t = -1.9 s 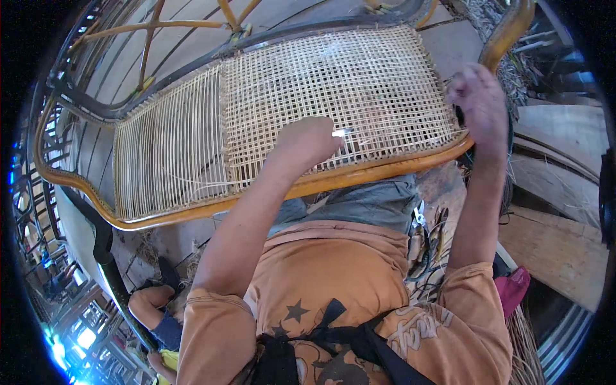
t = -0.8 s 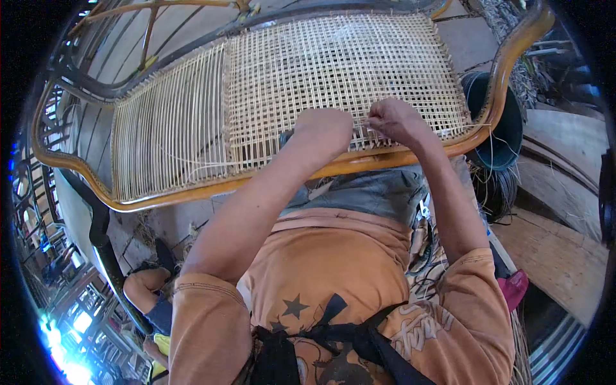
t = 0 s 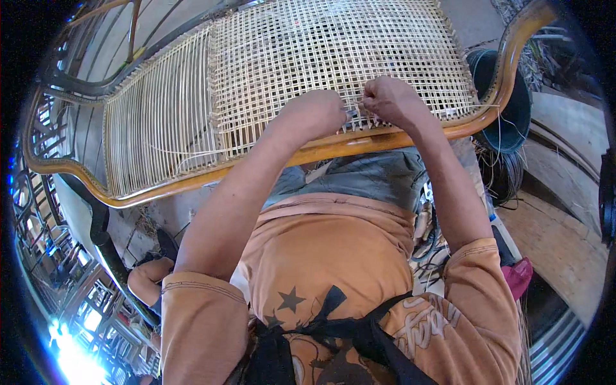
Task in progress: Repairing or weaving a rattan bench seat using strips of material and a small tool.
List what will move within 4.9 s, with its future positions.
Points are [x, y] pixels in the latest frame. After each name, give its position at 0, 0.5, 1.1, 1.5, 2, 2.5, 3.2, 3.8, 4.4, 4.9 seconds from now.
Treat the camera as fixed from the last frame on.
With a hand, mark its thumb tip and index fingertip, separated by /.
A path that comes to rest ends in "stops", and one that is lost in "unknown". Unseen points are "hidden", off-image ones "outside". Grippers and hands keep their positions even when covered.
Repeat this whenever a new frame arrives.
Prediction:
small knife with dark handle: [348, 115] [350, 115] [348, 114] [283, 116] [284, 112] [277, 117] [341, 116] [343, 117] [264, 132] [351, 105]
thin loose rattan strip: [358, 106] [356, 107] [357, 107] [370, 114] [364, 111] stops
left hand: [344, 118]/[329, 121] [341, 120]/[326, 122] [344, 121]/[326, 130] [349, 115]/[334, 111] [349, 110]/[334, 110] [336, 115]/[326, 117] [337, 118]/[321, 128] [340, 117]/[324, 120] [341, 119]/[325, 115] [346, 118]/[329, 114]
right hand: [365, 105]/[374, 106] [363, 103]/[372, 102] [363, 103]/[371, 102] [379, 109]/[389, 111] [372, 106]/[380, 104] [365, 107]/[377, 106] [365, 109]/[374, 108] [364, 108]/[371, 106] [370, 104]/[378, 100] [370, 103]/[373, 100]

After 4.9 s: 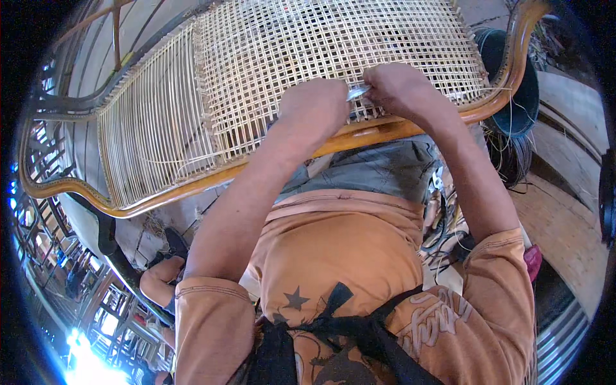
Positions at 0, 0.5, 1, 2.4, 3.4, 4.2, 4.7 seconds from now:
small knife with dark handle: [352, 93] [330, 101] [335, 105] [186, 159] [327, 106] [324, 108] [255, 111]
thin loose rattan strip: [362, 98] [348, 96] [345, 98] [304, 107] [345, 102] [341, 106] [344, 100]
left hand: [348, 107]/[329, 104] [325, 101]/[312, 103] [323, 110]/[312, 112] [263, 120]/[244, 127] [317, 109]/[307, 115] [315, 110]/[304, 125] [328, 106]/[314, 106]
right hand: [373, 90]/[376, 86] [359, 81]/[363, 79] [353, 91]/[365, 88] [351, 93]/[345, 82] [355, 97]/[361, 94] [350, 102]/[356, 102] [355, 99]/[359, 95]

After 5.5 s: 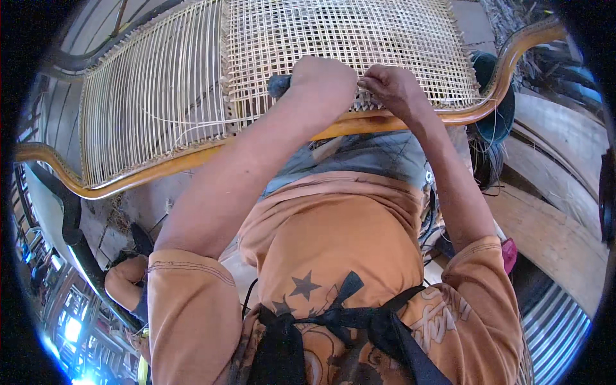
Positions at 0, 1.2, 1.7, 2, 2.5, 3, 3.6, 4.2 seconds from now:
small knife with dark handle: [279, 86] [344, 95] [283, 90] [275, 84] [198, 106] [271, 89] [268, 99] [335, 99]
thin loose rattan strip: [360, 83] [357, 92] [359, 92] [354, 83] [315, 86] [353, 79] [349, 85] [344, 91]
left hand: [339, 88]/[333, 90] [339, 92]/[321, 91] [344, 95]/[335, 94] [340, 86]/[331, 84] [292, 89]/[269, 88] [330, 94]/[321, 94] [335, 99]/[325, 97] [325, 100]/[314, 101]
right hand: [363, 81]/[369, 83] [367, 89]/[371, 92] [362, 91]/[362, 89] [363, 85]/[357, 75] [339, 78]/[338, 70] [355, 78]/[361, 81] [352, 84]/[359, 84] [347, 85]/[355, 82]

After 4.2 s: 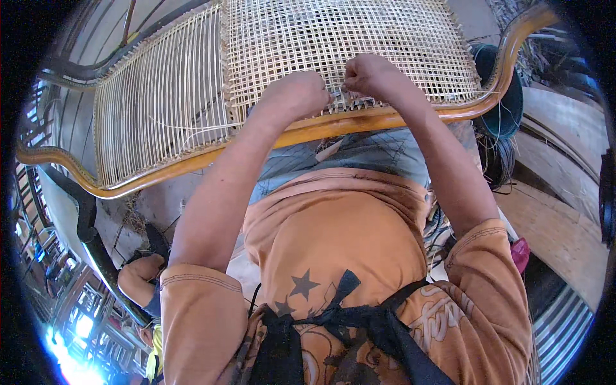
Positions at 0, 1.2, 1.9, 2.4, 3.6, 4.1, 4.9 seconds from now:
small knife with dark handle: [333, 99] [264, 96] [252, 102] [251, 112] [287, 94] [217, 114] [215, 133]
thin loose rattan strip: [342, 90] [342, 88] [341, 88] [337, 94] [345, 101] [311, 111] [331, 116]
left hand: [323, 101]/[313, 103] [318, 98]/[314, 97] [315, 94]/[307, 93] [311, 100]/[309, 100] [282, 101]/[273, 107] [216, 116]/[209, 122] [221, 131]/[210, 142]
right hand: [345, 85]/[353, 82] [346, 86]/[352, 88] [351, 88]/[351, 90] [351, 85]/[350, 82] [403, 96]/[407, 89] [382, 89]/[384, 86] [418, 124]/[420, 120]

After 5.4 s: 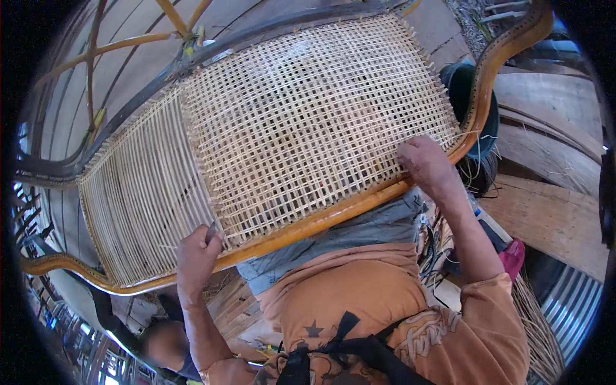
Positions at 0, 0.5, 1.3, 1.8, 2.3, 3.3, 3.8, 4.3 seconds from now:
small knife with dark handle: [211, 233] [211, 230] [278, 258] [348, 215] [349, 212] [373, 200] [373, 185] [363, 198]
thin loose rattan strip: [310, 205] [284, 211] [269, 223] [318, 193] [320, 191] [338, 178] [339, 170] [330, 181]
left hand: [219, 234]/[212, 243] [220, 230]/[213, 240] [310, 259]/[319, 242] [304, 182]/[317, 173] [308, 181]/[316, 176] [322, 169]/[332, 165] [321, 160]/[333, 157] [311, 173]/[324, 163]
right hand: [406, 159]/[404, 157] [341, 176]/[339, 171] [318, 276]/[299, 267] [354, 218]/[351, 223] [353, 210]/[352, 223] [377, 199]/[371, 209] [378, 183]/[375, 198] [370, 195]/[367, 208]

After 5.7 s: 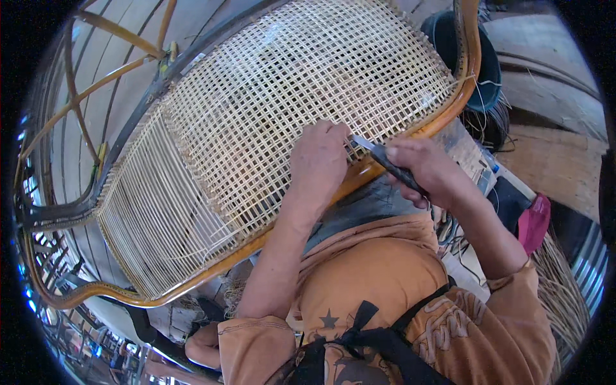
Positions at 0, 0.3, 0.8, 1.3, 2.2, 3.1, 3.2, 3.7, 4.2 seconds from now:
small knife with dark handle: [383, 157] [353, 201] [266, 263] [277, 168] [263, 150] [237, 210] [238, 210] [292, 165] [291, 166]
thin loose rattan strip: [350, 147] [312, 175] [312, 175] [289, 153] [289, 139] [302, 168] [303, 163] [299, 165] [298, 162]
left hand: [338, 143]/[344, 136] [362, 213]/[362, 200] [241, 246]/[262, 240] [277, 181]/[273, 178] [264, 166]/[267, 166] [277, 181]/[272, 180] [281, 181]/[276, 181] [283, 176]/[276, 181] [292, 174]/[280, 187]
right hand: [390, 154]/[386, 166] [372, 218]/[363, 198] [277, 179]/[275, 175] [291, 116]/[293, 118] [302, 120]/[309, 117] [309, 149]/[311, 143] [310, 147]/[312, 143] [300, 148]/[309, 141] [299, 148]/[309, 139]

